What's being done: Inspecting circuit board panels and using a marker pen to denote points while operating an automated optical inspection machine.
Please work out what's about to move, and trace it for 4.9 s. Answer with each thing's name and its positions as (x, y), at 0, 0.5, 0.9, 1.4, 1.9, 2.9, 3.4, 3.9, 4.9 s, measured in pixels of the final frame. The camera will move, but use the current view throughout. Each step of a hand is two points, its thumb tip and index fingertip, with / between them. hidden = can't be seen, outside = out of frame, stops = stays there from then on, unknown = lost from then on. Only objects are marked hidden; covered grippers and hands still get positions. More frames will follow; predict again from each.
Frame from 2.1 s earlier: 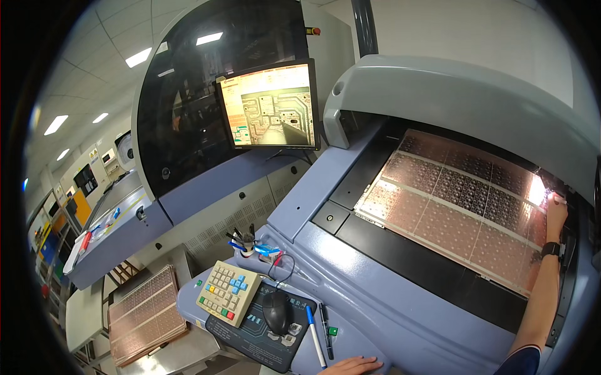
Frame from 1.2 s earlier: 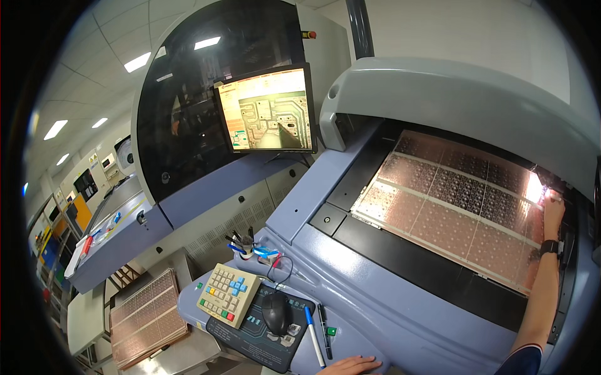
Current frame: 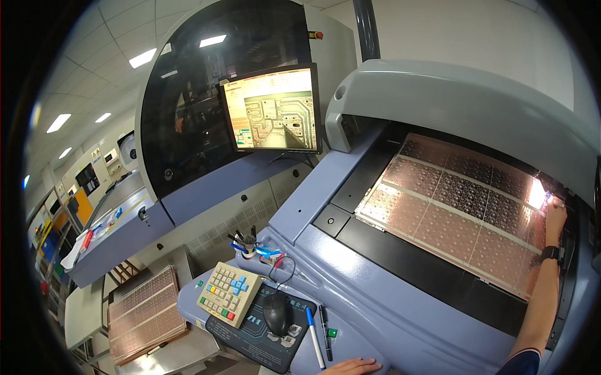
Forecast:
slim white pen-shaped craft knife: (549, 201) (552, 202) (543, 261) (440, 299) (407, 313) (379, 337) (378, 337) (384, 337) outside
right hand: (551, 200)/(555, 199) (553, 203)/(554, 203) (533, 249)/(533, 252) (434, 289)/(430, 278) (404, 307)/(395, 297) (378, 331)/(369, 323) (377, 331)/(368, 324) (378, 329)/(372, 319) outside

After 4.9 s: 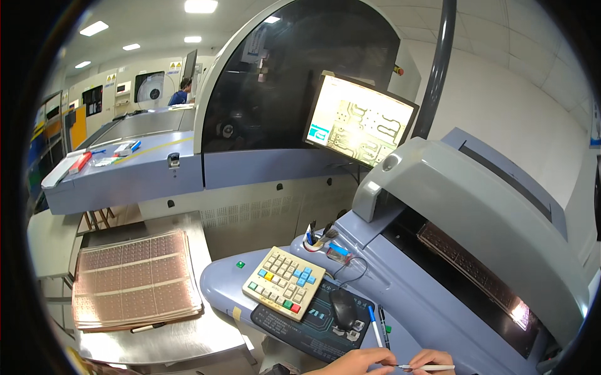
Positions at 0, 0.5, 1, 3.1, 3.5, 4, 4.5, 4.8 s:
slim white pen-shaped craft knife: (429, 367) (416, 367) (426, 371) (522, 329) stops
left hand: (391, 372)/(393, 363) (378, 368)/(378, 365) (389, 369)/(388, 367) (381, 363)/(380, 362) stops
right hand: (413, 370)/(413, 368) (398, 371)/(394, 367) outside/(406, 370) (519, 331)/(524, 326) (522, 327)/(524, 327) (520, 331)/(525, 329) (524, 331)/(526, 333) (524, 331)/(524, 335)

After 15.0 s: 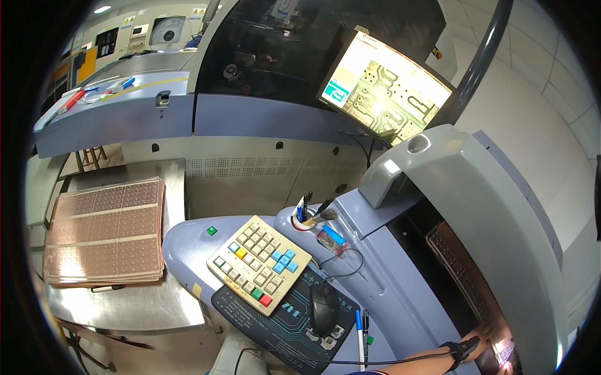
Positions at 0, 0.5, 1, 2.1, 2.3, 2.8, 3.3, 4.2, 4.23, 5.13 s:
left hand: (483, 349)/(490, 340) (482, 352)/(494, 337) (482, 355)/(493, 341) outside/(500, 362) (483, 372)/(493, 357) (486, 370)/(492, 358) (485, 372)/(491, 364) stops
right hand: (502, 369)/(505, 369) (501, 372)/(504, 371) (493, 374)/outside outside/(499, 374) (499, 367)/(494, 371) (500, 364)/(501, 365) stops

